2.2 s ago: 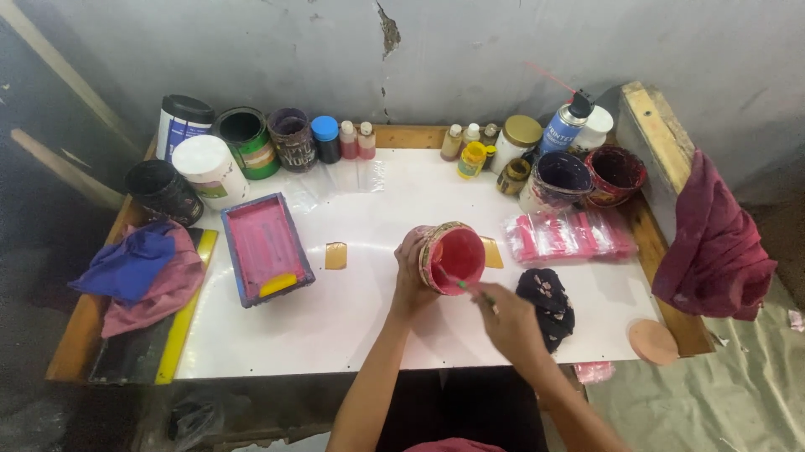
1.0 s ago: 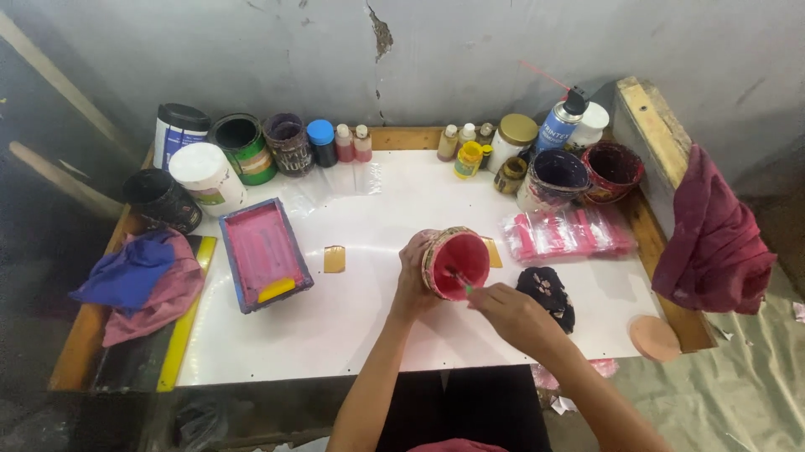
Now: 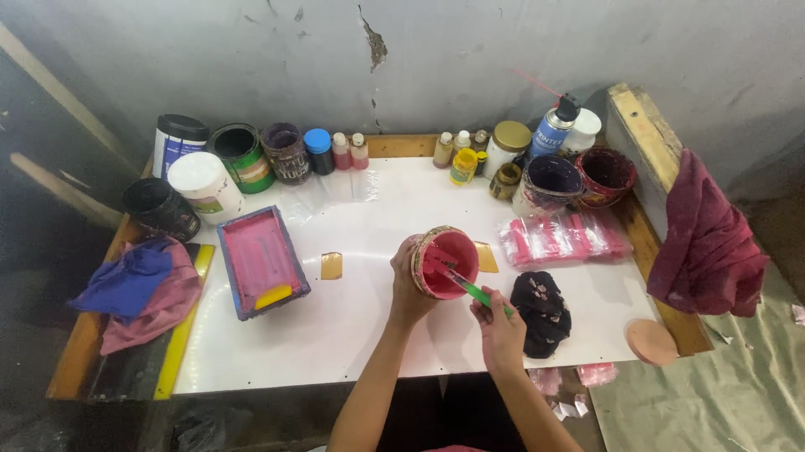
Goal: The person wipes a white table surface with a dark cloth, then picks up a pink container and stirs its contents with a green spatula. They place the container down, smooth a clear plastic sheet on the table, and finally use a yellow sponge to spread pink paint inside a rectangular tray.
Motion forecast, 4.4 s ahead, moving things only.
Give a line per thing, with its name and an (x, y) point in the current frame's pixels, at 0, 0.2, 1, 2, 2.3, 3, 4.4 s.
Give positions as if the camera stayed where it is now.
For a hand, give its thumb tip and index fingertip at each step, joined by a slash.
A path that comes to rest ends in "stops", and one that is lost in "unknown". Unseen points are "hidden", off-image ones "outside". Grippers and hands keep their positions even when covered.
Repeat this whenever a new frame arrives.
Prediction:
pink paint container: (443, 262) (441, 262) (421, 252) (420, 251) (418, 251) (421, 250) (451, 269)
green-handled spatula: (465, 285) (465, 279) (474, 267) (483, 253) (480, 260) (473, 270) (471, 285)
left hand: (461, 282)/(418, 247) (458, 277)/(415, 247) (450, 272)/(399, 234) (448, 270)/(397, 232) (447, 269)/(396, 231) (449, 270)/(399, 230) (454, 286)/(428, 253)
right hand: (497, 294)/(485, 291) (497, 290)/(484, 287) (521, 293)/(507, 287) (536, 294)/(524, 283) (527, 294)/(516, 285) (512, 301)/(503, 291) (492, 308)/(489, 293)

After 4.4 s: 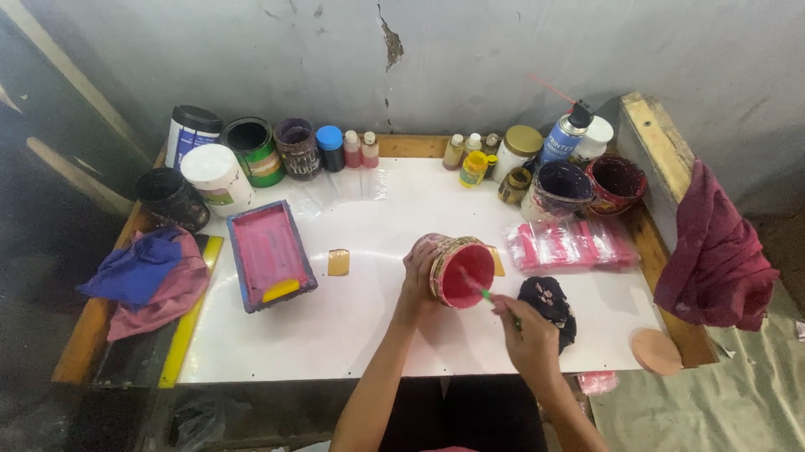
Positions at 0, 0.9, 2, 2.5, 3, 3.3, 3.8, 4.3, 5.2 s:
pink paint container: (458, 270) (450, 262) (426, 248) (425, 249) (426, 249) (427, 249) (438, 253) (454, 271) (447, 264)
green-handled spatula: (478, 288) (468, 283) (468, 273) (486, 256) (491, 247) (496, 244) (480, 272) (454, 267) (458, 266)
left hand: (460, 287)/(436, 253) (461, 278)/(424, 249) (457, 267)/(409, 225) (453, 269)/(407, 231) (454, 271)/(408, 230) (453, 272)/(406, 231) (466, 277)/(422, 228) (472, 305)/(435, 247) (462, 291)/(422, 245)
right hand: (498, 311)/(496, 296) (498, 292)/(489, 289) (518, 303)/(505, 298) (533, 291)/(520, 283) (542, 293)/(529, 284) (549, 294)/(537, 283) (510, 281)/(502, 282) (466, 274)/(461, 270) (474, 292)/(465, 286)

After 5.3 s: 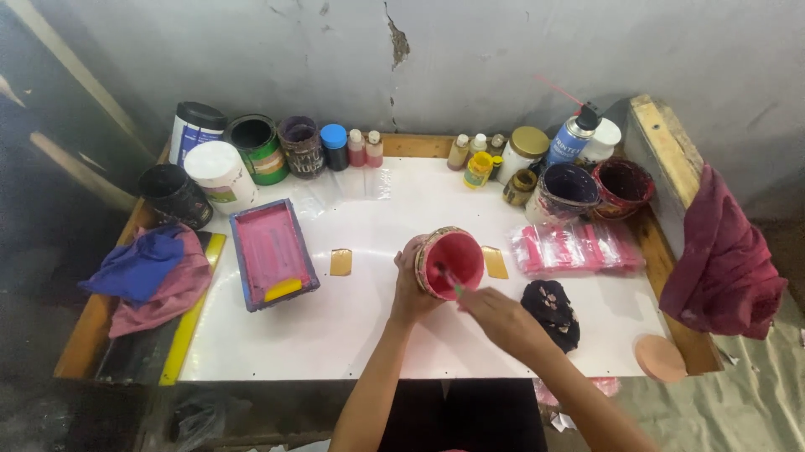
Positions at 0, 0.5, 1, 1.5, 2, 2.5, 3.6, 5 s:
pink paint container: (448, 264) (451, 267) (436, 259) (427, 253) (427, 253) (435, 256) (444, 260) (436, 256)
green-handled spatula: (454, 285) (460, 294) (457, 276) (469, 271) (471, 275) (473, 282) (466, 280) (492, 265)
left hand: (464, 291)/(422, 245) (465, 296)/(430, 247) (458, 289)/(409, 240) (452, 274)/(409, 230) (453, 277)/(405, 231) (461, 280)/(424, 230) (465, 283)/(429, 238) (459, 281)/(417, 233)
right hand: (469, 312)/(460, 306) (476, 308)/(468, 306) (494, 281)/(480, 281) (519, 295)/(505, 291) (520, 306)/(506, 300) (507, 303)/(501, 294) (506, 295)/(496, 297) (548, 308)/(534, 301)

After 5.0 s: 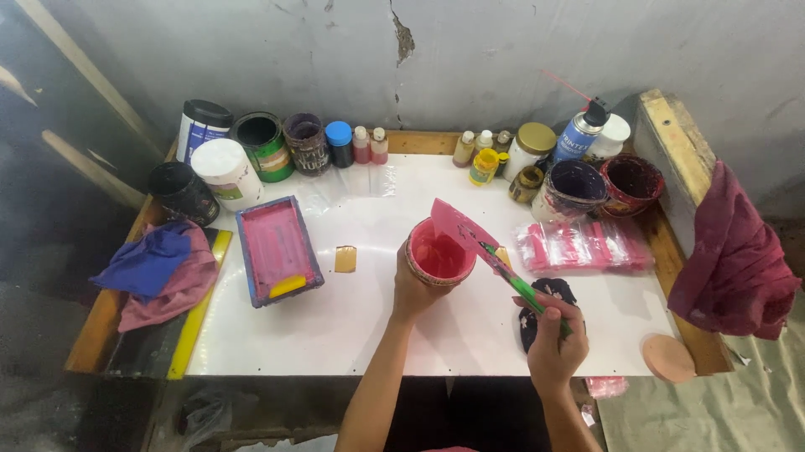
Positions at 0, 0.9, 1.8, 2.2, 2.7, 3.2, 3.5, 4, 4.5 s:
pink paint container: (440, 255) (452, 263) (457, 267) (457, 267) (461, 270) (455, 267) (452, 261) (442, 254) (430, 249)
green-handled spatula: (497, 264) (472, 279) (470, 275) (476, 274) (476, 281) (473, 284) (465, 286) (470, 278) (484, 269)
left hand: (464, 280)/(421, 232) (470, 295)/(427, 242) (471, 293)/(439, 247) (475, 293)/(439, 245) (473, 292)/(440, 250) (472, 291)/(435, 248) (475, 281)/(433, 243) (464, 276)/(422, 238) (461, 269)/(411, 229)
right hand: (553, 308)/(539, 301) (476, 294)/(474, 282) (480, 297)/(479, 287) (488, 300)/(491, 291) (494, 313)/(485, 296) (502, 285)/(492, 281) (493, 299)/(482, 295) (508, 300)/(496, 296) (517, 301)/(514, 293)

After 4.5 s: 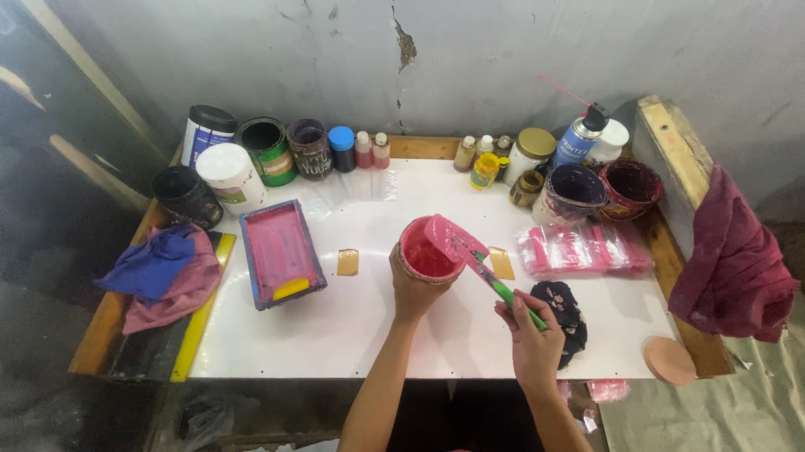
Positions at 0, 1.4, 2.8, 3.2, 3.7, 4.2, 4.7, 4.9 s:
pink paint container: (431, 252) (437, 253) (465, 274) (467, 273) (459, 265) (439, 253) (427, 249) (423, 249)
green-handled spatula: (485, 272) (472, 281) (489, 284) (481, 297) (476, 284) (457, 290) (450, 286) (445, 288)
left hand: (463, 272)/(413, 233) (463, 276)/(417, 233) (467, 288)/(447, 254) (460, 286)/(447, 252) (475, 292)/(434, 247) (458, 276)/(413, 240) (453, 279)/(398, 240) (453, 270)/(409, 231)
right hand: (518, 303)/(515, 296) (502, 311)/(501, 299) (493, 303)/(492, 291) (491, 296)/(484, 297) (507, 300)/(498, 294) (490, 312)/(478, 303) (487, 314)/(473, 304) (482, 319)/(469, 308)

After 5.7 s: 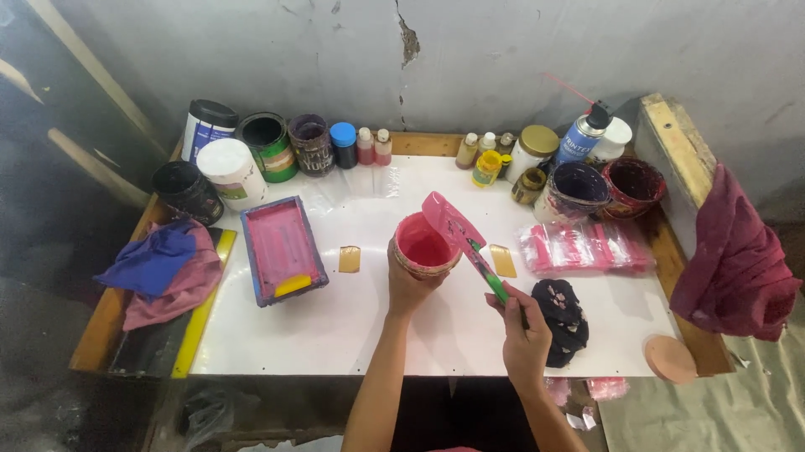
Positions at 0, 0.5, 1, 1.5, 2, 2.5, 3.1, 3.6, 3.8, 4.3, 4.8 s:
pink paint container: (426, 247) (426, 246) (428, 247) (436, 238) (441, 166) (444, 150) stops
green-handled spatula: (479, 261) (478, 257) (477, 263) (458, 248) (466, 167) (471, 145) stops
black floral cloth: (558, 323) (558, 323) (558, 323) (558, 323) (551, 321) (472, 294) (411, 223) (479, 253) (466, 270) (584, 332) (429, 307)
left hand: (456, 267)/(415, 223) (454, 270)/(416, 224) (457, 269)/(418, 222) (454, 270)/(408, 233) (444, 207)/(438, 194) (422, 229)/(420, 221) (380, 217)/(375, 213) (389, 231)/(384, 228) (410, 250)/(407, 249) (418, 259)/(415, 262) (374, 247)/(401, 259)
right hand: (512, 302)/(504, 286) (510, 299)/(505, 283) (508, 291)/(496, 278) (529, 260)/(515, 256) (517, 313)/(544, 296) (444, 302)/(439, 287) (387, 228)/(385, 210) (452, 250)/(460, 235) (438, 271)/(444, 250) (555, 315)/(571, 304) (397, 323)/(393, 303)

